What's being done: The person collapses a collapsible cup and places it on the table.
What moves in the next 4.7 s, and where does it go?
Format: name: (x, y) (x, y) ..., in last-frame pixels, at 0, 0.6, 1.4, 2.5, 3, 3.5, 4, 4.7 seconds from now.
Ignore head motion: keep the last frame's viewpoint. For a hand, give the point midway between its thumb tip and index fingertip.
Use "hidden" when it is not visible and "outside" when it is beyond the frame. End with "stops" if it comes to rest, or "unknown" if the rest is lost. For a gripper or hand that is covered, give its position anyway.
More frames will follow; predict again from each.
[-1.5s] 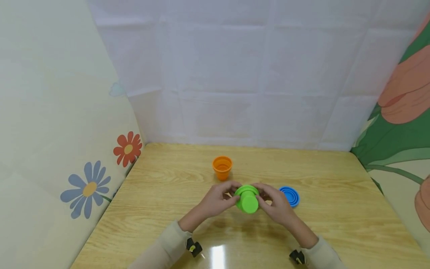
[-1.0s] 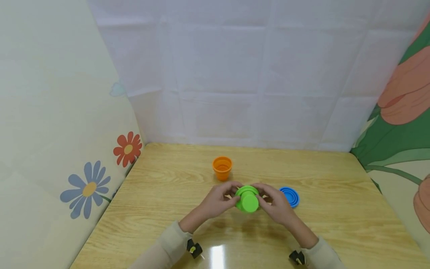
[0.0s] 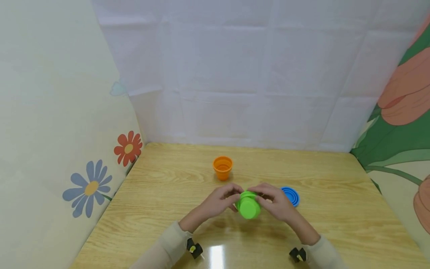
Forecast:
green collapsible cup: (249, 205) (245, 196) (245, 204) stops

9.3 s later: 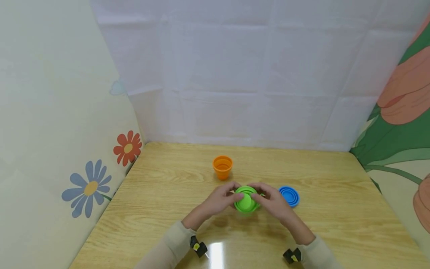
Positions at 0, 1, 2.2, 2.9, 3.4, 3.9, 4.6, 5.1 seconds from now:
green collapsible cup: (247, 200) (245, 193) (247, 198) (247, 196) (247, 197) (244, 199) (239, 192) (239, 194)
left hand: (230, 192) (226, 185) (228, 190) (228, 187) (228, 189) (224, 191) (217, 193) (217, 198)

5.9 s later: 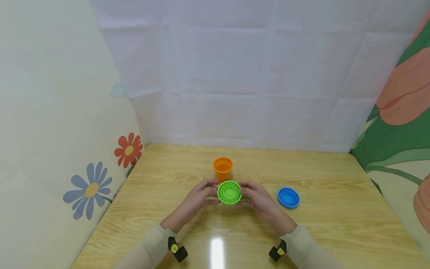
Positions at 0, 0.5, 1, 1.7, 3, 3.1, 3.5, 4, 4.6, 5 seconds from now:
green collapsible cup: (229, 193) (222, 196) (218, 197) stops
orange collapsible cup: (223, 168) (223, 168) (223, 168) (223, 168) (223, 168) (223, 168) (223, 168) (223, 169) (228, 170) (232, 172)
left hand: (205, 185) (201, 191) (197, 191) (195, 191) (196, 169) (197, 166) (204, 165) (207, 169) (211, 162) (215, 162)
right hand: (224, 186) (216, 189) (212, 190) (210, 191) (221, 171) (220, 169) (217, 166) (214, 169) (217, 162) (223, 163)

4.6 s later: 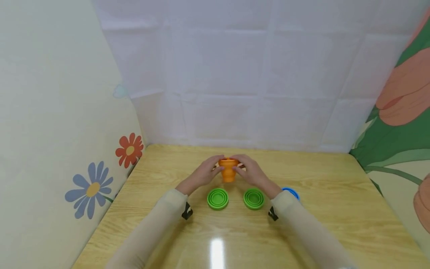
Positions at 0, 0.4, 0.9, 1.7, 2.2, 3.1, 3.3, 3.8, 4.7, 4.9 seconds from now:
orange collapsible cup: (228, 170) (232, 172) (234, 191) (243, 203) (244, 198) (244, 203) (244, 199) (246, 201) (246, 206) (243, 196)
left hand: (212, 162) (215, 162) (214, 180) (222, 197) (224, 193) (226, 195) (225, 191) (227, 191) (226, 196) (222, 191)
right hand: (217, 162) (223, 163) (225, 181) (234, 197) (236, 191) (234, 191) (236, 190) stops

